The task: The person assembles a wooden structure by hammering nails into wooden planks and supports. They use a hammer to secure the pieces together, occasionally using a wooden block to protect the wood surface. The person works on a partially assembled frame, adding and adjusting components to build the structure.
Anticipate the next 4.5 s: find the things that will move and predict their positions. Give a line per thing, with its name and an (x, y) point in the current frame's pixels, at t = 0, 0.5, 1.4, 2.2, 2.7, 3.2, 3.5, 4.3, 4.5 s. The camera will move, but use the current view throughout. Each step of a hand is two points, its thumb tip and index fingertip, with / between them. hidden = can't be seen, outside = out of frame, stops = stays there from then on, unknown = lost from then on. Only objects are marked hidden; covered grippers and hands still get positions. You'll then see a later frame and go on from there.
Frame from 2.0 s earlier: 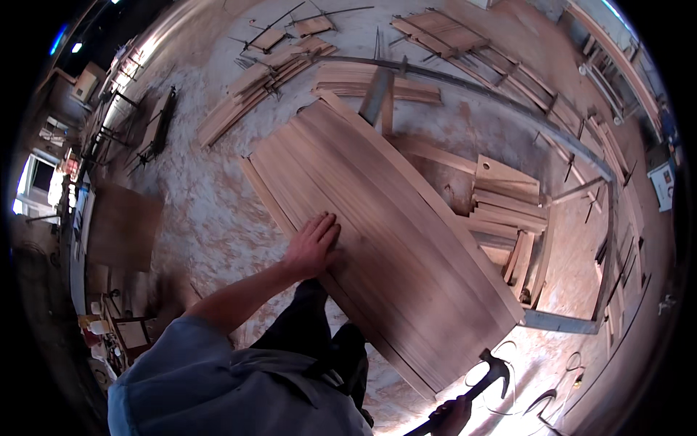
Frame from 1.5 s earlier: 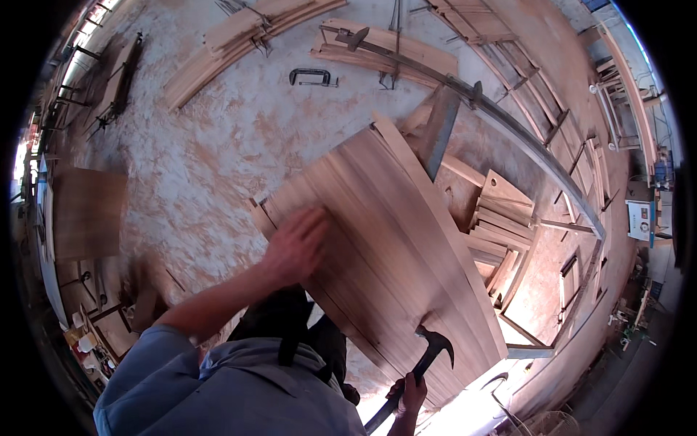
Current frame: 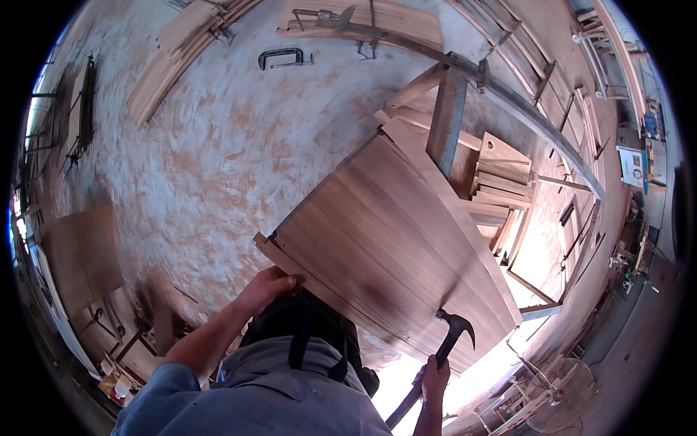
claw hammer: (439, 356) (425, 355) (389, 392) (393, 389) (384, 381) (369, 375) (384, 374) (406, 377) (404, 380)
wide wooden panel: (392, 245) (392, 245) (417, 257) (490, 271) (501, 242) (493, 224) (501, 230) (501, 245) (499, 244)
long notched wooden rail: (340, 306) (347, 311) (391, 325) (531, 323) (563, 282) (574, 256) (573, 265) (564, 291) (565, 289)
long grooved wooden rail: (457, 209) (457, 209) (471, 216) (452, 252) (443, 242) (435, 232) (439, 237) (446, 241) (440, 243)
short tenoned wooden crosspiece: hidden (422, 189) hidden hidden (516, 293) (514, 265) (513, 274) (515, 297) (514, 296)
left hand: (294, 279)/(301, 275) (300, 317)/(300, 304) (353, 300)/(372, 292) (487, 316)/(513, 300) (535, 267)/(545, 235) (546, 234)/(562, 201) (544, 243)/(560, 205) (539, 274)/(564, 250) (539, 273)/(565, 249)
right hand: (432, 356)/(431, 360) (419, 350)/(417, 355) (383, 392)/(381, 392) (390, 387)/(385, 389) (382, 380)/(376, 382) (367, 373)/(362, 377) (381, 374)/(375, 376) (405, 374)/(400, 375) (405, 376)/(400, 378)

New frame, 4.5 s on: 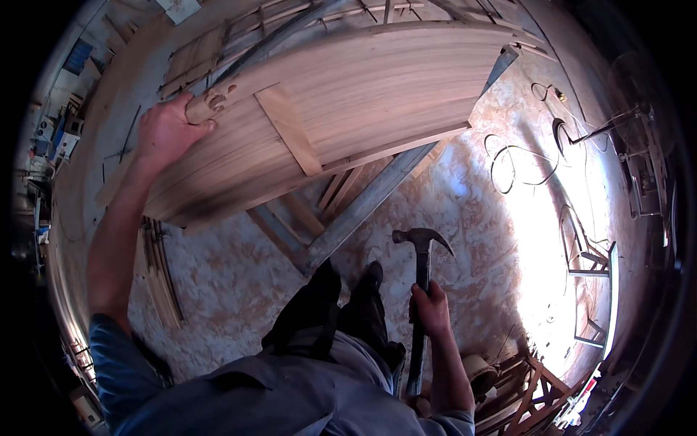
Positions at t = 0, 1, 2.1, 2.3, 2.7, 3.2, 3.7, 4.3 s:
claw hammer: (421, 289) (362, 240) (364, 246) (364, 249) (362, 246) (363, 241) (371, 243) (370, 249)
wide wooden panel: (321, 118) (323, 156) (326, 154) (326, 154) (330, 150) (322, 142) (313, 138) (311, 142)
long notched wooden rail: (294, 63) (290, 108) (295, 102) (296, 99) (305, 94) (297, 81) (265, 79) (265, 87)
long grooved wooden rail: (325, 172) (322, 201) (323, 211) (322, 214) (321, 211) (319, 205) (323, 208) (213, 214)
short tenoned wooden crosspiece: (289, 130) (292, 169) (295, 170) (297, 170) (304, 166) (297, 156) (289, 150) (280, 157)
left hand: (209, 125)/(190, 106) (197, 170)/(179, 141) (200, 167)/(184, 140) (200, 163)/(185, 135) (202, 155)/(186, 122) (194, 144)/(177, 109) (197, 143)/(176, 108) (186, 147)/(173, 120)
right hand: (413, 285)/(416, 292) (360, 253)/(369, 234) (361, 253)/(366, 238) (360, 254)/(368, 239) (360, 254)/(366, 241) (359, 248)/(365, 235) (366, 250)/(372, 237) (365, 253)/(373, 245)

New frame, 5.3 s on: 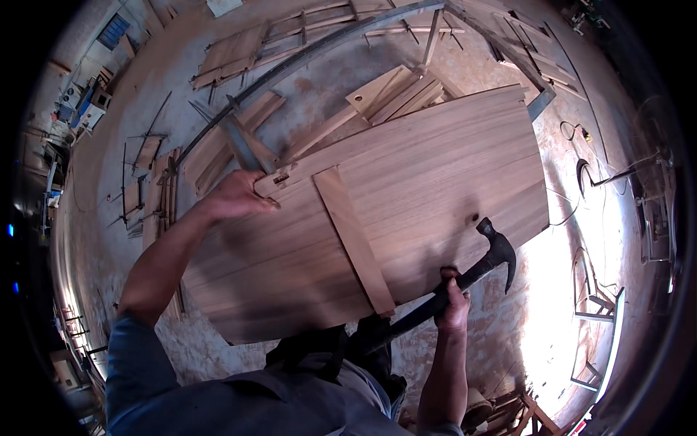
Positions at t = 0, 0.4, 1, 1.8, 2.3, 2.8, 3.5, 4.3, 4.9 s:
claw hammer: (449, 294) (450, 291) (458, 282) (454, 291) (462, 303) (458, 279) (434, 267) (470, 290) (406, 231)
wide wooden panel: (376, 223) (370, 225) (378, 221) (359, 226) (355, 243) (341, 237) (322, 221) (310, 251) (310, 251)
long notched wooden rail: (338, 150) (338, 162) (336, 162) (308, 148) (164, 102) (117, 140) (212, 176) (250, 193) (239, 218)
short tenoned wooden crosspiece: (354, 240) (360, 245) (359, 244) (339, 236) (241, 126) (204, 114) (296, 219) (331, 285) (212, 129)
left hand: (275, 209)/(272, 190) (283, 218)/(280, 199) (284, 217)/(279, 201) (258, 213)/(257, 202) (159, 128)/(157, 130) (132, 176)/(130, 179) (219, 262)/(217, 257) (248, 288)/(247, 274) (239, 271)/(254, 264)
right hand: (450, 278)/(444, 271) (458, 271)/(450, 265) (457, 263)/(452, 259) (456, 271)/(453, 265) (469, 286)/(462, 280) (467, 261)/(455, 253) (441, 237)/(430, 232) (469, 260)/(466, 273) (394, 237)/(397, 222)

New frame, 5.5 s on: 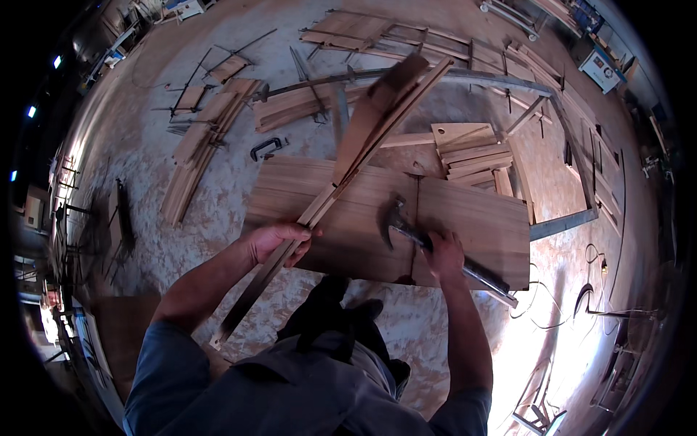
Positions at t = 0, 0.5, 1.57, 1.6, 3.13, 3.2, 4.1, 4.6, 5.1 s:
long notched wooden rail: (338, 187) (374, 211) (394, 251) (394, 250) (444, 156) (440, 158) (409, 163) (372, 97) (362, 88)
short tenoned wooden crosspiece: (376, 114) (454, 221) (523, 275) (523, 277) (472, 327) (467, 330) (454, 340) (456, 341) (463, 317)
left hand: (306, 232)/(319, 235) (334, 253)/(339, 249) (326, 281)/(334, 266) (326, 279)/(334, 265) (362, 156)/(374, 140) (363, 158)/(376, 143) (363, 170)/(370, 160) (329, 137)/(331, 123) (310, 131)/(306, 120)
right hand: (423, 250)/(431, 233) (401, 239)/(450, 176) (575, 278)/(557, 270) (573, 280)/(554, 274) (515, 346)/(497, 332) (512, 350)/(495, 336) (500, 354)/(481, 339) (497, 352)/(479, 340) (508, 341)/(486, 318)

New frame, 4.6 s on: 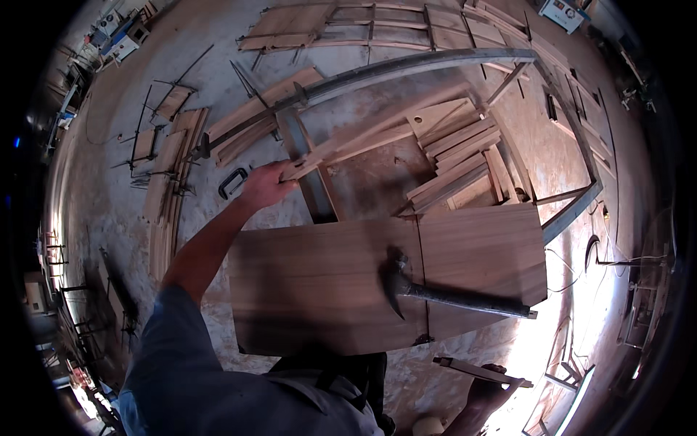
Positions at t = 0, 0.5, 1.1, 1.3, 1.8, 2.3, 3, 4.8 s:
long notched wooden rail: (340, 140) (321, 114) (424, 161) (424, 161) (424, 161) hidden hidden hidden
short tenoned wooden crosspiece: (482, 373) (487, 352) (498, 377) (503, 393) (523, 431) outside (587, 395) (584, 375)
wooden frame saw with red cord: hidden hidden hidden hidden hidden hidden (593, 416) (597, 370)
left hand: (296, 185)/(294, 164) (272, 171)/(265, 158) (303, 169)/(300, 142) (411, 286)/(427, 254) (513, 429)/(523, 415) outside/(548, 435) (586, 398)/(589, 393) (584, 371)/(589, 365)
right hand: (523, 375)/(504, 369) (533, 367)/(510, 352) (521, 371)/(505, 365) (515, 384)/(503, 381) (527, 430)/(525, 425) outside/(546, 434) (548, 419)/(545, 418) (583, 373)/(574, 374)

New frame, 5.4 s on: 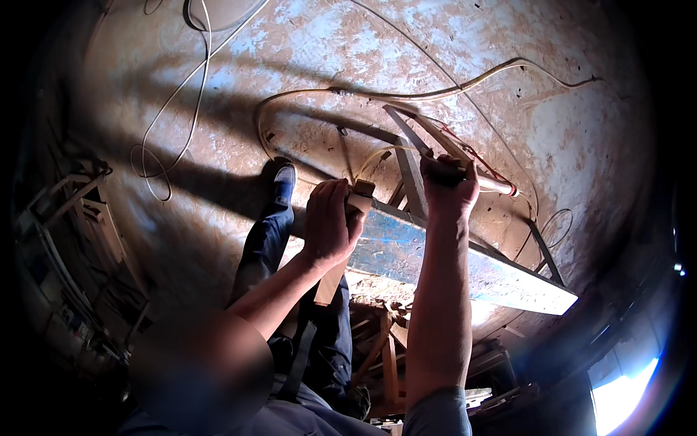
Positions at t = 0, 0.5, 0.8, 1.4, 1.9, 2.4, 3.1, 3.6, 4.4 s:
wooden frame saw with red cord: (436, 150) (504, 187) (474, 209) (444, 212) (444, 207) (446, 207) (429, 200) (429, 193) (362, 184)
left hand: (357, 212)/(344, 181) (371, 213)/(350, 174) (372, 212)/(351, 175) (366, 213)/(356, 176) (366, 213)/(356, 176) (367, 212)/(357, 175) (368, 212)/(359, 176) (370, 215)/(359, 177) (373, 211)/(354, 173)
right hand: (470, 160)/(460, 157) (492, 341)/(472, 319) (461, 362)/(431, 348) (456, 356)/(421, 343) (456, 370)/(417, 353) (464, 369)/(422, 356) (450, 316)/(413, 314) (459, 314)/(417, 315) (436, 221)/(396, 255)

